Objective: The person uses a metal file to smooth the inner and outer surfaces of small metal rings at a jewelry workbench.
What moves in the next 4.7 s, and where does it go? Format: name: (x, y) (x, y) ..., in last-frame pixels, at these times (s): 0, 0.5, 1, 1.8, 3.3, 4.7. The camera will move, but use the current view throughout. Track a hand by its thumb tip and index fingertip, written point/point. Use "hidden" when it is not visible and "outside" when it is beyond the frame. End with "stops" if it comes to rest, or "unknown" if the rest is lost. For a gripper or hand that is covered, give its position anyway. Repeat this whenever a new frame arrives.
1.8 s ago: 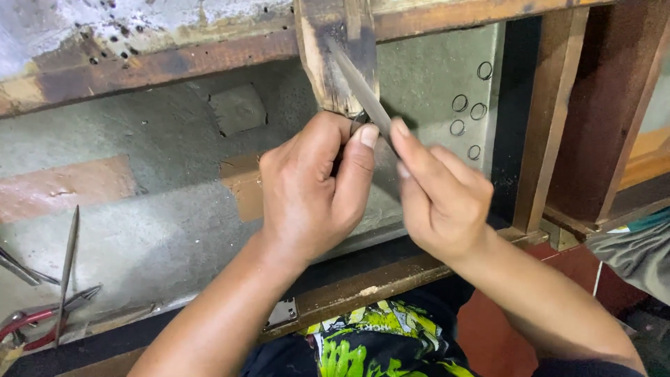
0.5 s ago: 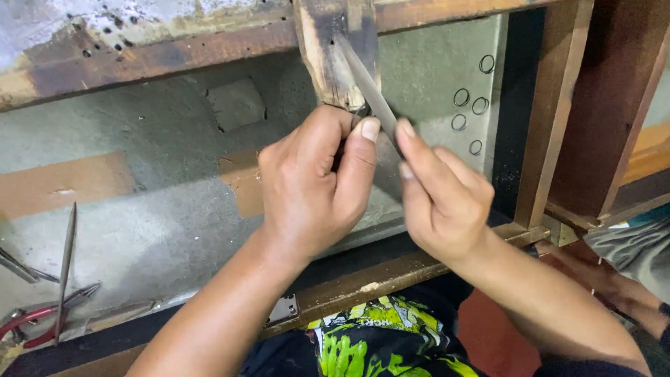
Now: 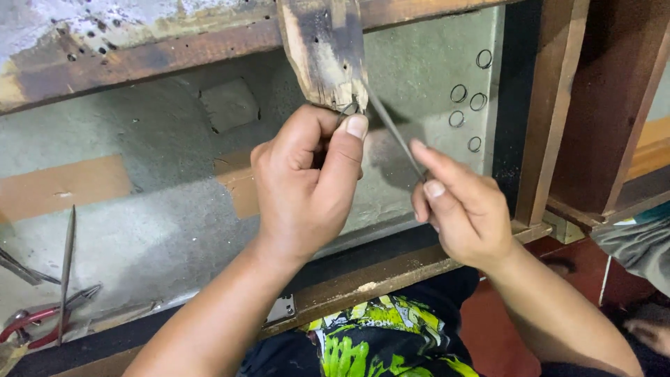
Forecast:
flat metal hand file: (395, 131) (370, 112) (353, 79) (382, 119) (357, 84) (399, 155)
right hand: (431, 189)/(420, 148) (411, 169)/(398, 138) (395, 143)/(382, 111) (416, 180)/(408, 152) (396, 149)/(384, 115) (426, 206)/(429, 175)

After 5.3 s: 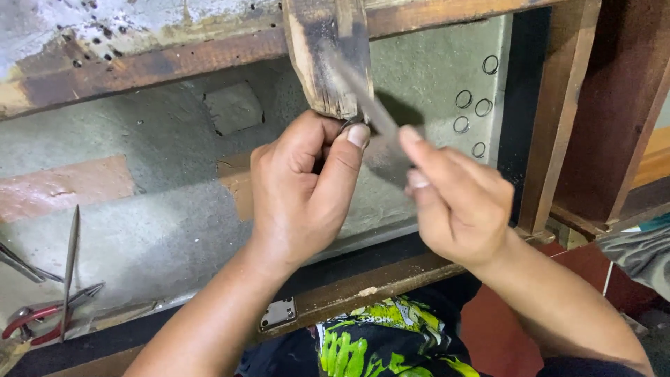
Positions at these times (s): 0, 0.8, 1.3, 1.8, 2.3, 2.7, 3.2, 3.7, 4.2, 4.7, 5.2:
flat metal hand file: (365, 99) (498, 171) (505, 166) (483, 134) (415, 109) (403, 115) (394, 112) (408, 150) (413, 151) (374, 113) (366, 103)
small dark metal ring: (353, 124) (429, 232) (435, 230) (427, 213) (372, 154) (357, 133) (358, 133) (350, 128) (356, 126) stops
left hand: (358, 133)/(341, 160) (427, 240)/(422, 247) (429, 243)/(426, 224) (424, 228)/(410, 188) (376, 168)/(360, 148) (361, 148)/(338, 135) (361, 147)/(338, 134) (356, 141)/(315, 125) (361, 144)/(319, 125) (358, 140)/(320, 133) (360, 137)/(319, 141)
right hand: (420, 167)/(415, 149) (439, 243)/(439, 232) (443, 248)/(439, 241) (445, 223)/(436, 229) (431, 184)/(417, 138) (430, 176)/(415, 149) (419, 172)/(405, 146) (433, 191)/(430, 153) (446, 190)/(440, 155) (415, 163)/(407, 126) (412, 154)/(401, 124)

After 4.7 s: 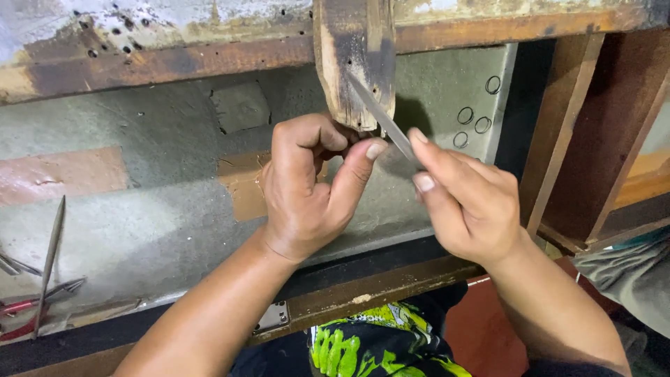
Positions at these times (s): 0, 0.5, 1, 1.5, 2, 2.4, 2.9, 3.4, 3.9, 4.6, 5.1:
flat metal hand file: (387, 124) (380, 114) (396, 136) (371, 105) (362, 99) (361, 95) (391, 135) (403, 137) (446, 156) (475, 163) (402, 108)
small dark metal ring: (372, 135) (372, 135) (376, 135) (377, 136) (377, 135) (377, 134) (375, 137) (376, 136) (415, 206) (421, 205) (394, 144)
left hand: (372, 150)/(336, 141) (376, 148)/(335, 149) (377, 152)/(337, 156) (376, 150)/(335, 156) (377, 150)/(334, 156) (376, 148)/(334, 157) (376, 152)/(333, 157) (374, 147)/(333, 155) (408, 211)/(398, 195) (422, 219)/(419, 196) (382, 150)/(383, 173)
right hand: (423, 176)/(420, 140) (420, 167)/(416, 138) (426, 179)/(424, 155) (412, 159)/(409, 133) (408, 154)/(406, 131) (406, 158)/(404, 129) (421, 185)/(423, 162) (428, 182)/(437, 159) (431, 208)/(420, 184) (436, 211)/(434, 203) (429, 176)/(433, 143)

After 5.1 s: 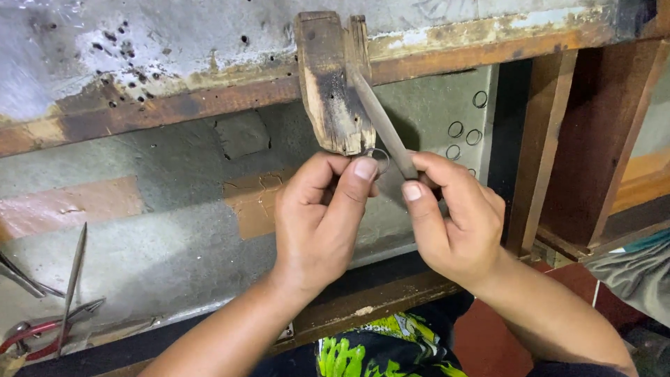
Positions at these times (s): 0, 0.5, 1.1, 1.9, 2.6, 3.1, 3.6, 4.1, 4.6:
flat metal hand file: (384, 127) (359, 110) (413, 167) (402, 166) (405, 171) (378, 129) (366, 124) (460, 162) (434, 197)
small dark metal ring: (376, 161) (375, 161) (377, 160) (377, 160) (377, 160) (375, 162) (373, 159) (381, 172) (395, 220)
left hand: (365, 167)/(369, 188) (364, 164)/(359, 187) (368, 163)/(360, 183) (367, 162)/(364, 176) (367, 162)/(363, 174) (366, 163)/(358, 181) (364, 159)/(356, 182) (376, 184)/(376, 201) (389, 231)/(397, 200)
right hand: (414, 188)/(416, 157) (395, 176)/(398, 155) (428, 212)/(431, 200) (424, 209)/(428, 196) (427, 214)/(433, 199) (407, 186)/(408, 172) (397, 180)/(402, 164) (446, 223)/(451, 191) (404, 236)/(409, 226)

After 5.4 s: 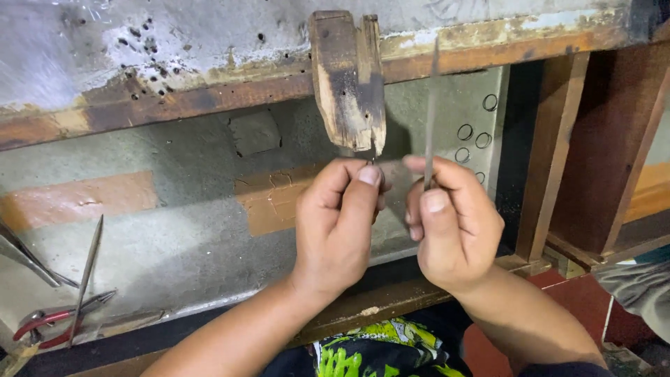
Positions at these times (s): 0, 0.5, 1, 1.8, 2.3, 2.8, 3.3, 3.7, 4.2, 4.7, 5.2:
flat metal hand file: (430, 126) (420, 164) (408, 174) (405, 165) (389, 137) (369, 109) (367, 103) (341, 98) (355, 111) stops
left hand: (366, 170)/(383, 193) (371, 163)/(377, 187) (373, 163)/(386, 185) (374, 161)/(388, 188) (375, 162)/(375, 195) (374, 163)/(376, 190) (375, 159)/(372, 195) (374, 158)/(368, 196) (373, 156)/(377, 186) (374, 151)/(375, 187) (377, 151)/(372, 187)
right hand: (434, 189)/(409, 164) (439, 222)/(447, 191) (444, 223)/(447, 204) (447, 210)/(447, 191) (438, 195)/(436, 172) (427, 177)/(424, 153) (424, 174)/(424, 150) (410, 157)/(402, 140) (414, 170)/(409, 150) (407, 169)/(406, 149) (410, 165)/(404, 147)

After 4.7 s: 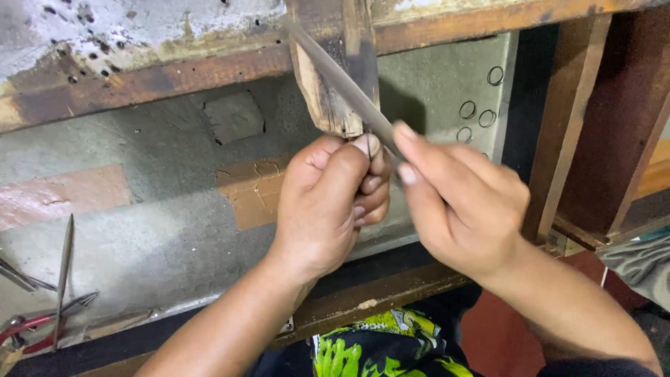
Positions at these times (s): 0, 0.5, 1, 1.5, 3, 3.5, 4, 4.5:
flat metal hand file: (349, 90) (348, 88) (344, 84) (394, 148) (402, 145) (370, 73) (451, 170) (500, 216)
small dark metal ring: (368, 146) (371, 145) (367, 144) (363, 143) (358, 143) (363, 141) (399, 215) (409, 232)
left hand: (372, 139)/(373, 181) (375, 140)/(370, 181) (373, 142)/(365, 180) (373, 141)/(367, 179) (373, 140)/(360, 177) (371, 140)/(360, 178) (393, 217)/(396, 196) (404, 236)/(408, 208)
right hand: (409, 158)/(409, 136) (413, 153)/(406, 134) (409, 152)/(403, 132) (432, 204)/(435, 181) (434, 208)/(437, 182) (415, 159)/(422, 128) (398, 240)/(410, 219) (413, 250)/(420, 235)

